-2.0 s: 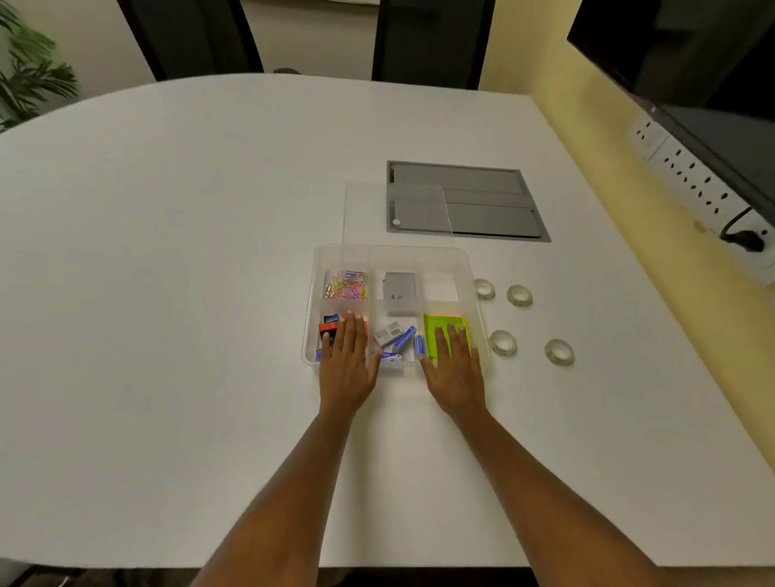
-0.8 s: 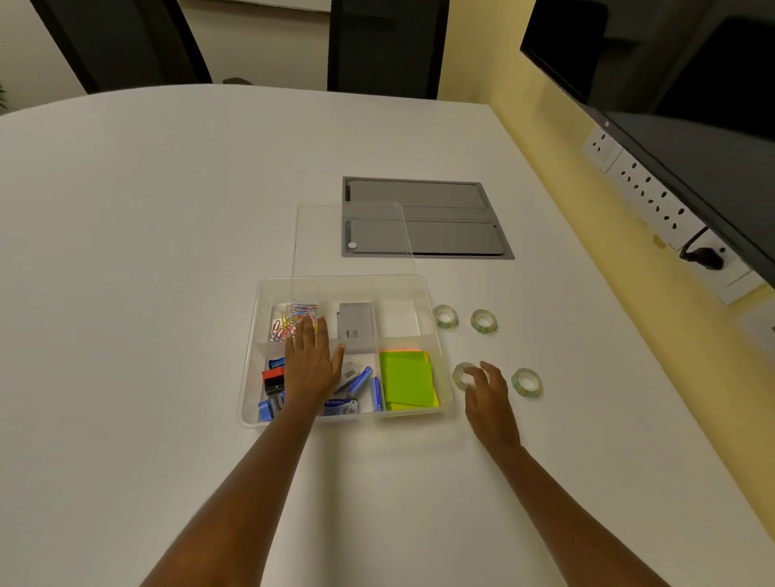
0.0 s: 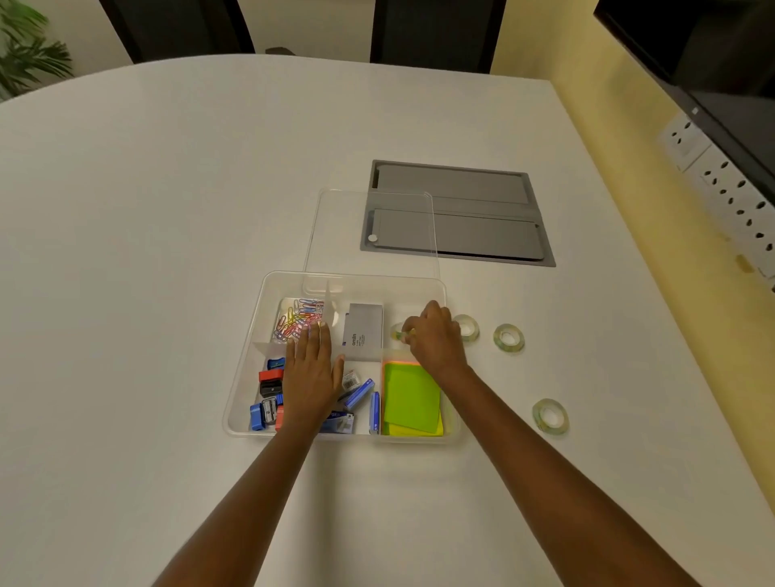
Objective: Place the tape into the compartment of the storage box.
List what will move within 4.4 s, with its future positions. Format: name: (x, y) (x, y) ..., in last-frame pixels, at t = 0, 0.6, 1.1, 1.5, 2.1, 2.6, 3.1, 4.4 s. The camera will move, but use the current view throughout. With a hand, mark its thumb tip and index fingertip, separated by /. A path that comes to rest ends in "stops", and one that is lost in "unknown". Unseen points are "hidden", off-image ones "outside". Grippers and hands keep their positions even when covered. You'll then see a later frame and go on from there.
clear tape roll: (550, 416) (529, 403) (514, 393) (415, 318) stops
clear tape roll: (509, 338) (509, 338) (509, 338) (509, 338) (502, 338) (496, 339) (488, 345) (410, 338)
right hand: (413, 329)/(408, 322) (512, 397)/(518, 378) (508, 397)/(515, 378) (411, 325)/(408, 301) (486, 324)/(480, 306) (508, 350)/(504, 346) (487, 354)/(494, 345) (461, 331)/(466, 326)

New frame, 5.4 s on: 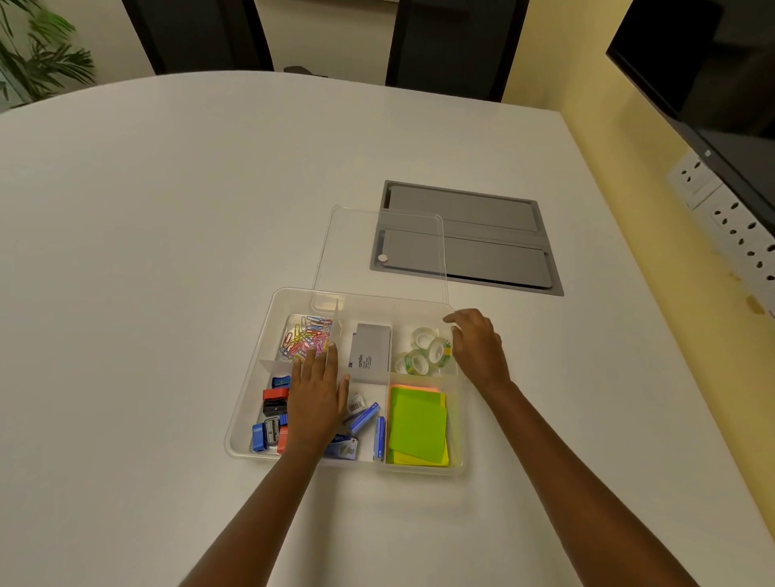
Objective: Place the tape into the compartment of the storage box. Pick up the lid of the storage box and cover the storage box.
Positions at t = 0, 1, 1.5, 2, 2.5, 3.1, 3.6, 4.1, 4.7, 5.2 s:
clear tape roll: (440, 352) (440, 352) (435, 360) (426, 332) (416, 342) (422, 337) stops
left hand: (347, 380)/(328, 343) (348, 373)/(330, 340) (348, 374)/(330, 341) (347, 376)/(329, 341) (346, 378)/(329, 340) (345, 380)/(329, 341) (348, 373)/(330, 341) (346, 373)/(329, 340) (348, 368)/(325, 338) (278, 361)/(254, 334)
right hand: (458, 328)/(448, 318) (389, 370)/(392, 352) (436, 369)/(435, 362) (436, 327)/(432, 318) (423, 346)/(407, 322) (420, 338)/(409, 327) (411, 356)/(407, 349) (424, 340)/(418, 325) (427, 350)/(438, 322) (455, 385)/(465, 355)

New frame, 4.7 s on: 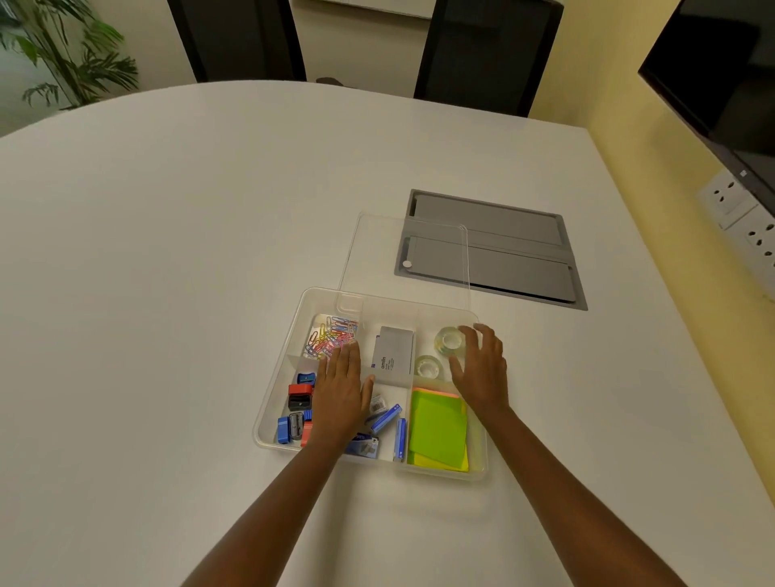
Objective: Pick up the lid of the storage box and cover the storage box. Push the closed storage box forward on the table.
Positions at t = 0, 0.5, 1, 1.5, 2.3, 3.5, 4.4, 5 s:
clear plastic lid: (407, 265) (407, 265) (407, 265) (408, 259) (422, 219) (400, 297) (388, 369) (385, 377)
left hand: (374, 369)/(352, 339) (307, 358)/(285, 331) (309, 297)/(298, 292) (351, 265)/(337, 289) (352, 252)/(337, 267) (343, 311)/(350, 293) (269, 376)/(278, 365) (273, 377)/(273, 363)
right hand: (451, 356)/(463, 329) (477, 392)/(488, 364) (472, 318)/(484, 310) (464, 301)/(473, 306) (474, 224)/(471, 225) (489, 348)/(524, 345) (487, 386)/(501, 372) (489, 410)/(486, 394)

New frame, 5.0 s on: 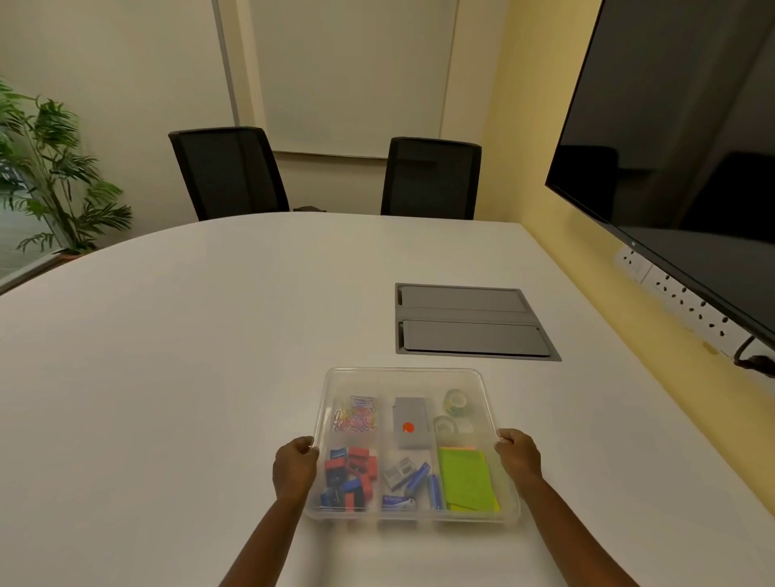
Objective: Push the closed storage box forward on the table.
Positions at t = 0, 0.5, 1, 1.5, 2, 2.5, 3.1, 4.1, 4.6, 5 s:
clear plastic lid: (409, 438) (409, 439) (408, 440) (407, 441) (408, 442) (408, 441) (405, 419) (409, 443) stops
left hand: (312, 452)/(308, 441) (315, 451)/(310, 442) (306, 472)/(310, 485) (320, 476)/(300, 459) (345, 490)/(306, 444) (347, 492)/(309, 445) (342, 459)/(311, 428) (356, 404)/(331, 380) (354, 394)/(330, 369) (356, 397)/(333, 373)
right hand: (504, 453)/(497, 442) (495, 446)/(494, 441) (500, 497)/(493, 499) (501, 494)/(495, 497) (429, 490)/(424, 515) (429, 496)/(438, 516) (466, 468)/(494, 433) (448, 398)/(467, 375) stops

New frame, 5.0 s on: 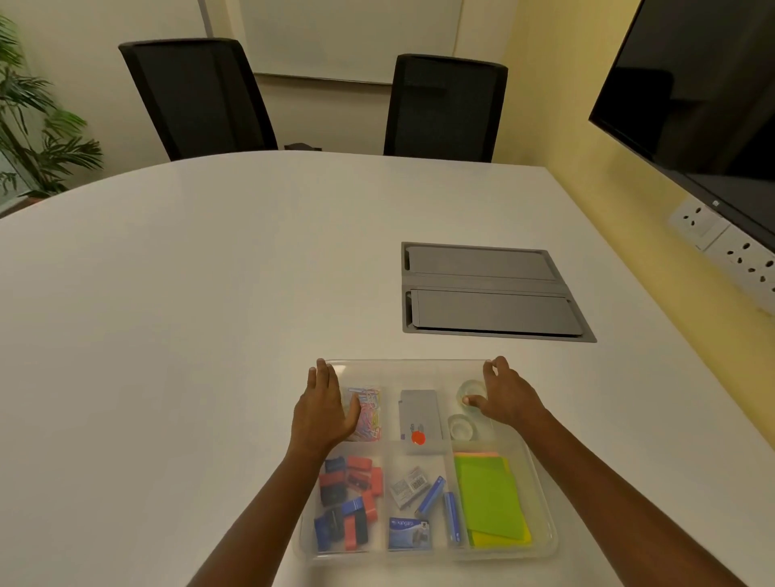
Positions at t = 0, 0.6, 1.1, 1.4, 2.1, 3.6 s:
clear plastic lid: (421, 449) (420, 452) (420, 451) (420, 454) (419, 448) (420, 386)
clear compartment storage box: (421, 456) (421, 456) (421, 456) (419, 461) (418, 455) (419, 397)
left hand: (356, 394)/(329, 363) (333, 394)/(319, 363) (324, 407)/(306, 386) (337, 442)/(311, 412) (378, 568)/(350, 498) (418, 437)/(389, 394)
right hand: (462, 394)/(488, 359) (486, 412)/(501, 378) (499, 421)/(509, 390) (512, 468)/(522, 434) outside/(461, 521) (443, 451)/(452, 401)

